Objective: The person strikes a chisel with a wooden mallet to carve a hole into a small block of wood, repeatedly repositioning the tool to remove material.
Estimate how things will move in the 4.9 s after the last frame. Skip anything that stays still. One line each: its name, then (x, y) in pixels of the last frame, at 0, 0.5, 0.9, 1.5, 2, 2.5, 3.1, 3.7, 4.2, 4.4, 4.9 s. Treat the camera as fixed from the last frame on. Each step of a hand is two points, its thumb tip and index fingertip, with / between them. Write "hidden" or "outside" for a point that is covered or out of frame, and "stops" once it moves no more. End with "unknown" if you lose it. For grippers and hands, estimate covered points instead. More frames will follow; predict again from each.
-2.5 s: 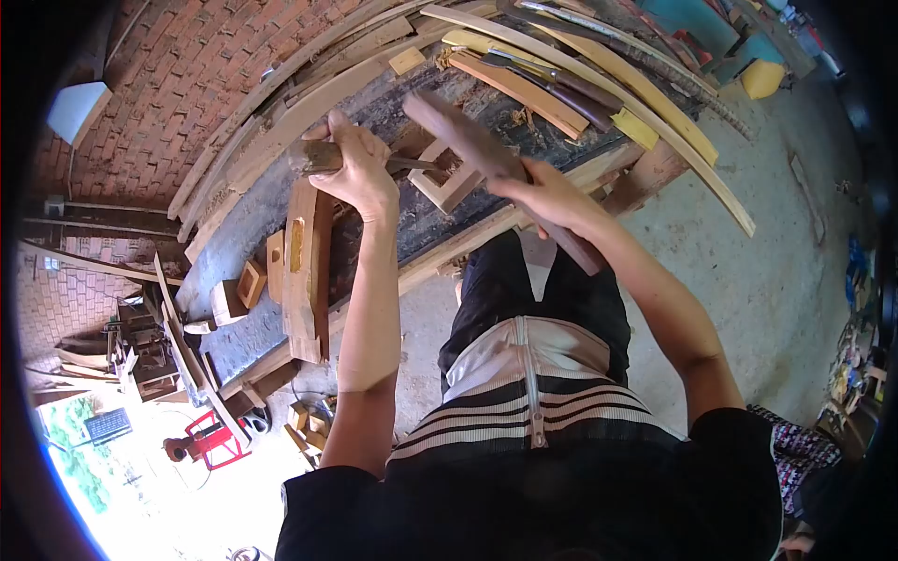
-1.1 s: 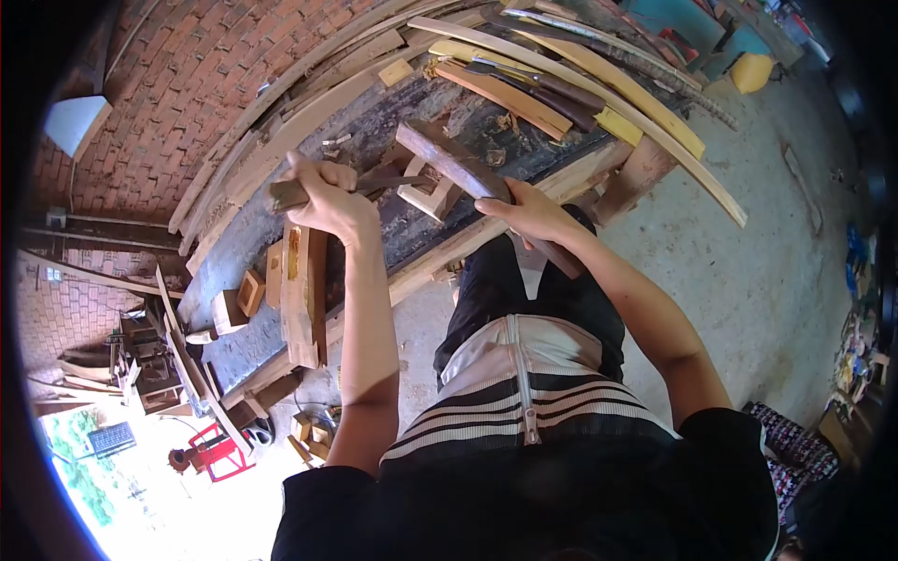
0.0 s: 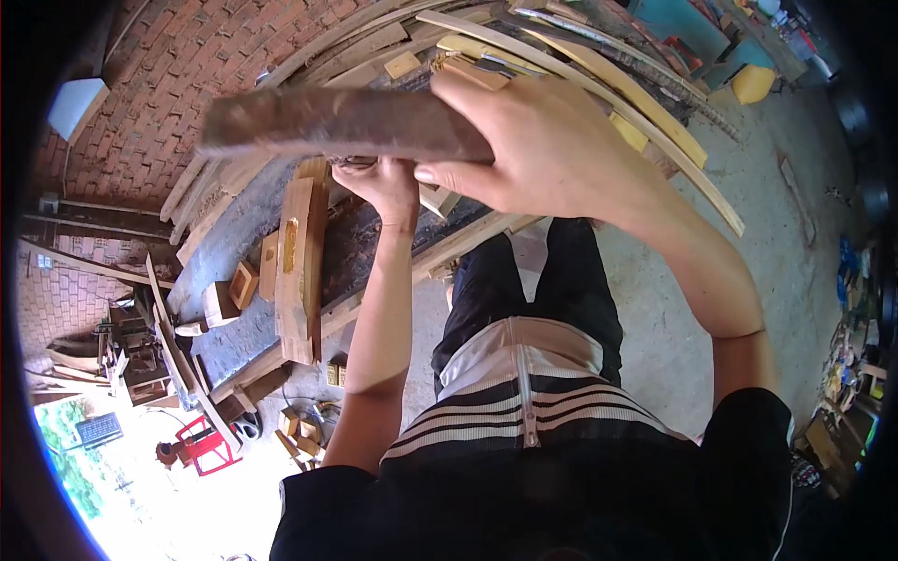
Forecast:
wooden-handled chisel: (359, 163) (350, 184) (346, 181) (355, 166) (342, 154) (342, 195) (343, 168) (369, 127) (377, 98) (380, 95) (349, 152)
dark wooden mallet club: (428, 129) (482, 131) (503, 184) (480, 141) (410, 104) (479, 164) (485, 190) (481, 187) (385, 65) (429, 20) (483, 145)
small wood block with square hole: (439, 198) (439, 198) (439, 198) (439, 198) (439, 198) (439, 198) (439, 198) (439, 198) (410, 190) (403, 194) (423, 186)
left hand: (396, 121)/(368, 115) (308, 151)/(320, 171) (288, 150)/(311, 176) (333, 122)/(338, 142) (374, 126)/(352, 120) (300, 167)/(321, 185) (265, 131)/(300, 144) (343, 60)/(349, 86) (396, 69)/(374, 65) (405, 74)/(385, 69) (319, 105)/(318, 122)
right hand: (431, 168)/(461, 106) (468, 158)/(484, 141) (497, 199)/(514, 196) (472, 162)/(483, 151) (416, 165)/(448, 113) (474, 187)/(486, 177) (482, 200)/(491, 210) (482, 202)/(494, 212) (403, 102)/(416, 50) (378, 84)/(371, 14) (469, 166)/(484, 158)

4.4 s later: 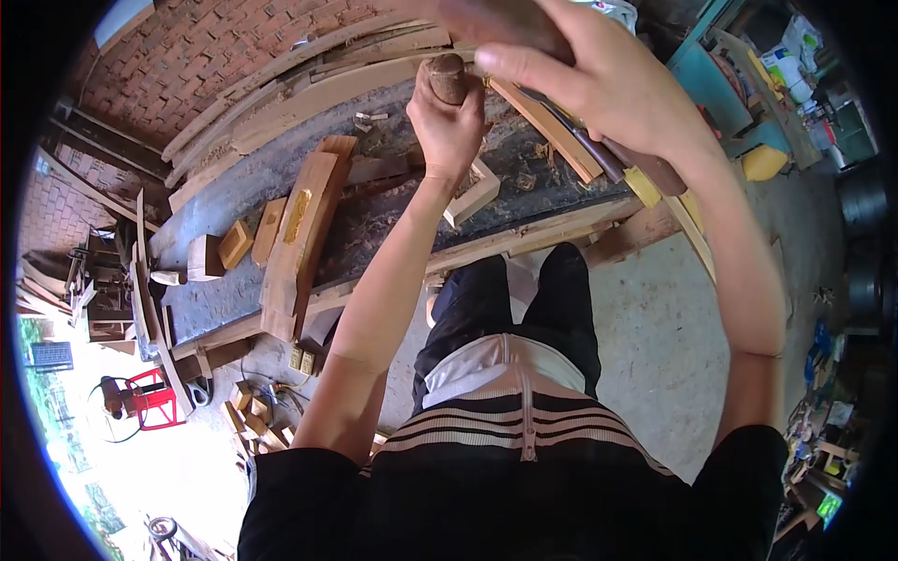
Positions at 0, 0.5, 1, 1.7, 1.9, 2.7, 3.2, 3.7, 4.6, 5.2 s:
wooden-handled chisel: (449, 93) (400, 138) (418, 115) (417, 113) (412, 110) (434, 89) (412, 123) (477, 100) (523, 159) (514, 153)
dark wooden mallet club: (547, 45) (530, 168) (513, 211) (540, 109) (526, 128) (498, 47) (531, 110) (566, 186) (608, 213) (642, 138)
small wood block with square hole: (471, 192) (467, 190) (465, 185) (465, 185) (465, 185) (465, 185) (465, 185) (471, 196) (448, 189) (439, 189)
left hand: (480, 81)/(461, 69) (385, 83)/(379, 98) (419, 54)/(413, 77) (417, 48)/(411, 70) (410, 47)/(405, 69) (463, 61)/(447, 57) (413, 66)/(409, 75) (525, 88)/(501, 94) (581, 155)/(552, 148) (566, 143)/(545, 134)
right hand: (488, 83)/(490, 16) (517, 184)/(523, 179) (506, 225)/(514, 229) (527, 115)/(527, 130) (519, 139)/(520, 146) (487, 81)/(509, 46) (528, 151)/(531, 125) (574, 229)/(577, 231) (607, 232)/(601, 244) (635, 178)/(619, 176)

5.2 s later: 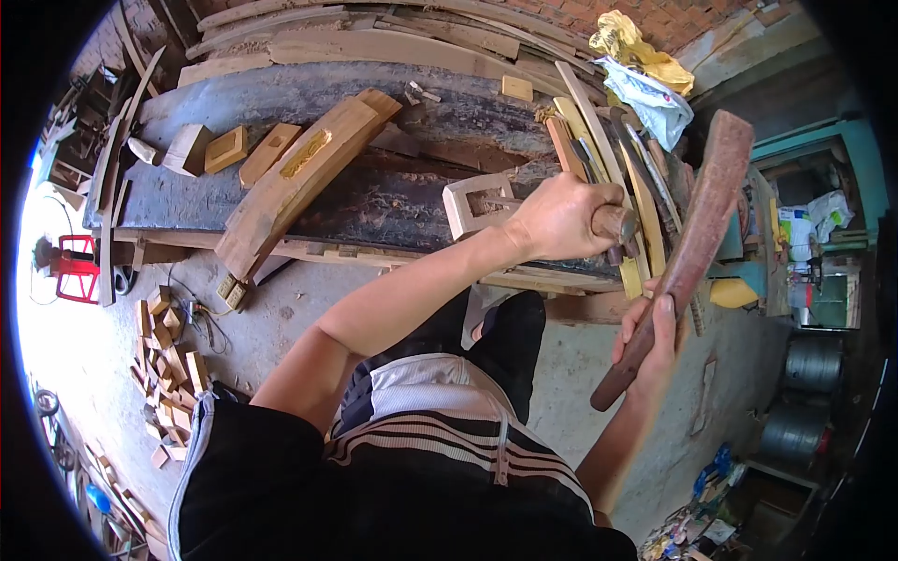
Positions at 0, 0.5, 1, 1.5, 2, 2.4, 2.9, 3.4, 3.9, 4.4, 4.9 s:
wooden-handled chisel: (568, 213) (558, 213) (555, 190) (546, 201) (577, 242) (564, 234) (558, 232) (577, 214) (568, 197) (563, 175) (539, 144)
dark wooden mallet club: (686, 264) (659, 249) (743, 243) (627, 225) (695, 304) (686, 288) (678, 268) (696, 271) (661, 264) (643, 198) (633, 218)
small wood block with square hole: (478, 206) (478, 206) (478, 206) (471, 203) (474, 220) (475, 217) (473, 210) (476, 213) (469, 203) (469, 203) (459, 188)
left hand: (618, 230)/(605, 212) (604, 237)/(602, 218) (594, 206)/(591, 189) (598, 218)/(594, 202) (621, 267)/(625, 246) (604, 254)/(614, 231) (596, 256)/(603, 238) (625, 225)/(621, 207) (616, 206)/(614, 180) (605, 184)/(599, 160) (584, 141)/(573, 139)
right hand: (668, 295)/(648, 281) (616, 315)/(633, 287) (648, 300)/(671, 259) (602, 293)/(617, 265) (657, 332)/(649, 310) (651, 319)/(640, 299) (626, 329)/(641, 310) (656, 320)/(650, 301) (635, 307)/(624, 298) (618, 261)/(634, 235) (604, 268)/(612, 244)

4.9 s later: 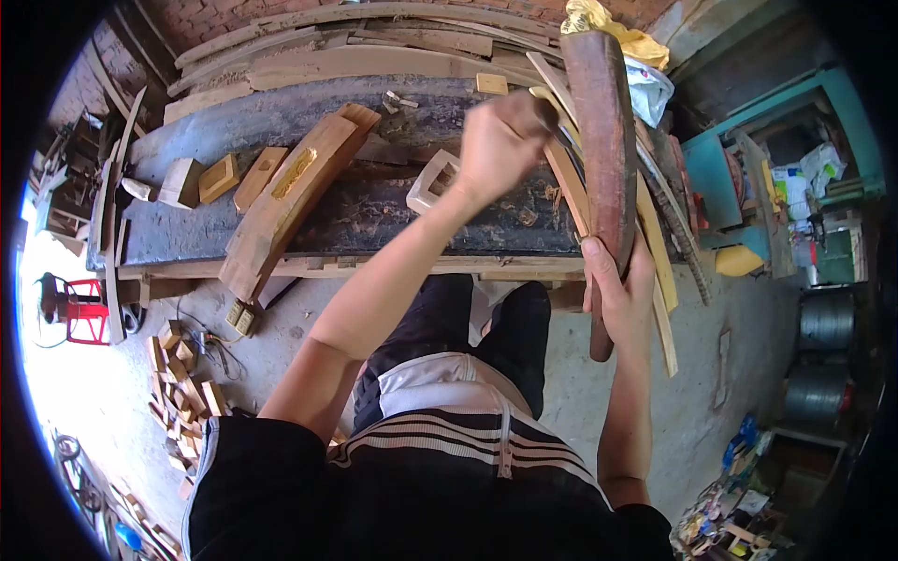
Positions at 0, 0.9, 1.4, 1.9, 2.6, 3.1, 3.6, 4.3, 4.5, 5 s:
wooden-handled chisel: (511, 132) (537, 173) (541, 175) (522, 148) (452, 131) (501, 126) (527, 141) (539, 190) (538, 204) (498, 128)
dark wooden mallet club: (610, 189) (625, 229) (660, 208) (695, 152) (582, 189) (619, 237) (638, 230) (729, 237) (613, 217) (627, 240)
small wood block with square hole: (439, 185) (442, 197) (442, 197) (442, 197) (456, 206) stops
left hand: (553, 122)/(543, 122) (590, 167)/(579, 150) (590, 171)/(581, 153) (564, 141)/(555, 128) (483, 79)/(477, 97) (548, 101)/(523, 120) (576, 138)/(552, 158) (577, 197)/(577, 181) (582, 212)/(583, 192) (538, 129)/(531, 131)
right hand: (587, 241)/(595, 218) (605, 261)/(602, 267) (637, 241)/(629, 239) (641, 208)/(646, 187) (569, 244)/(586, 223) (602, 281)/(608, 263) (616, 273)/(621, 248) (655, 276)/(648, 271) (598, 284)/(614, 258) (604, 291)/(612, 277)

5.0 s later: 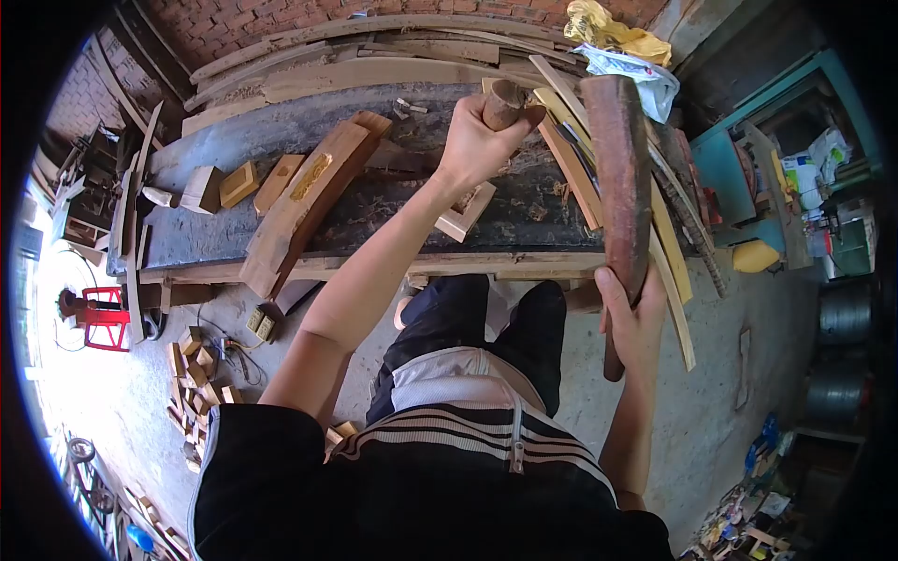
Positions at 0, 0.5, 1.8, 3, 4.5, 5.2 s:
wooden-handled chisel: (495, 121) (534, 174) (474, 116) (525, 174) (513, 143) (530, 179)
dark wooden mallet club: (626, 217) (721, 208) (632, 212) (637, 181) (693, 183) (621, 190)
left hand: (533, 119)/(527, 122) (569, 187)/(571, 166) (522, 103)/(511, 120) (561, 181)/(560, 163) (552, 142)/(544, 146) (562, 187)/(559, 178)
right hand: (605, 268)/(615, 256) (669, 257)/(656, 245) (607, 270)/(618, 258) (630, 240)/(624, 224) (659, 228)/(641, 220) (596, 261)/(609, 237)

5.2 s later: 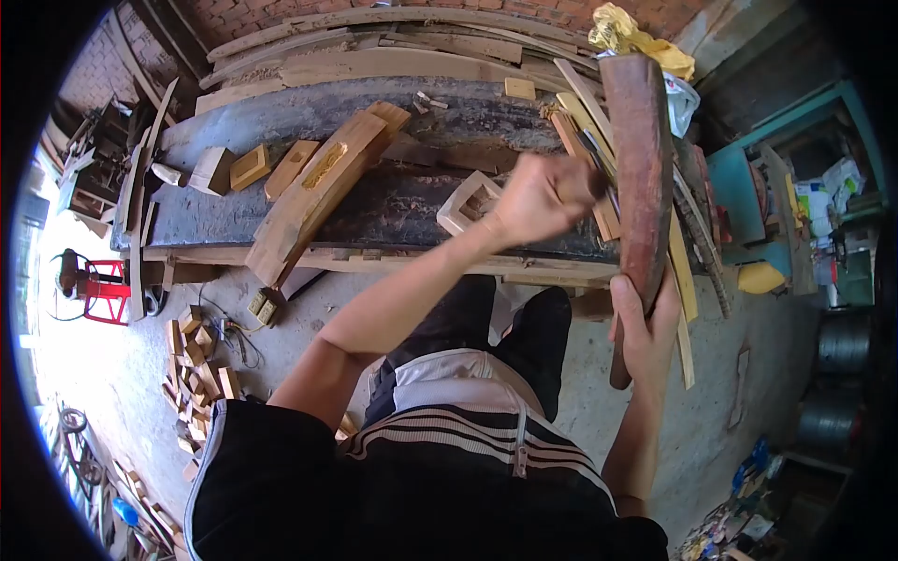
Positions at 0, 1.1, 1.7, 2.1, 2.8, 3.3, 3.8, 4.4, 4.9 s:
wooden-handled chisel: (553, 189) (555, 170) (492, 122) (522, 126) (535, 135) (561, 172) (504, 130) (517, 138) (531, 137)
dark wooden mallet club: (644, 210) (648, 201) (641, 234) (629, 237) (711, 208) (629, 170) (642, 205) (633, 217) (666, 215)
small wood block with square hole: (471, 206) (471, 206) (471, 206) (471, 206) (471, 206) (492, 206) (528, 212) stops
left hand: (584, 200)/(581, 191) (589, 180)/(589, 166) (534, 97)/(514, 110) (568, 122)/(559, 137) (576, 139)/(564, 145) (590, 184)/(590, 176) (536, 101)/(524, 109) (558, 119)/(539, 123) (570, 137)/(551, 141)
right hand: (613, 280)/(627, 256) (637, 264)/(646, 237) (619, 286)/(628, 272) (612, 283)/(620, 272) (681, 246)/(677, 222) (621, 229)/(647, 204) (628, 258)/(637, 241) (618, 266)/(629, 248) (643, 239)/(653, 215)

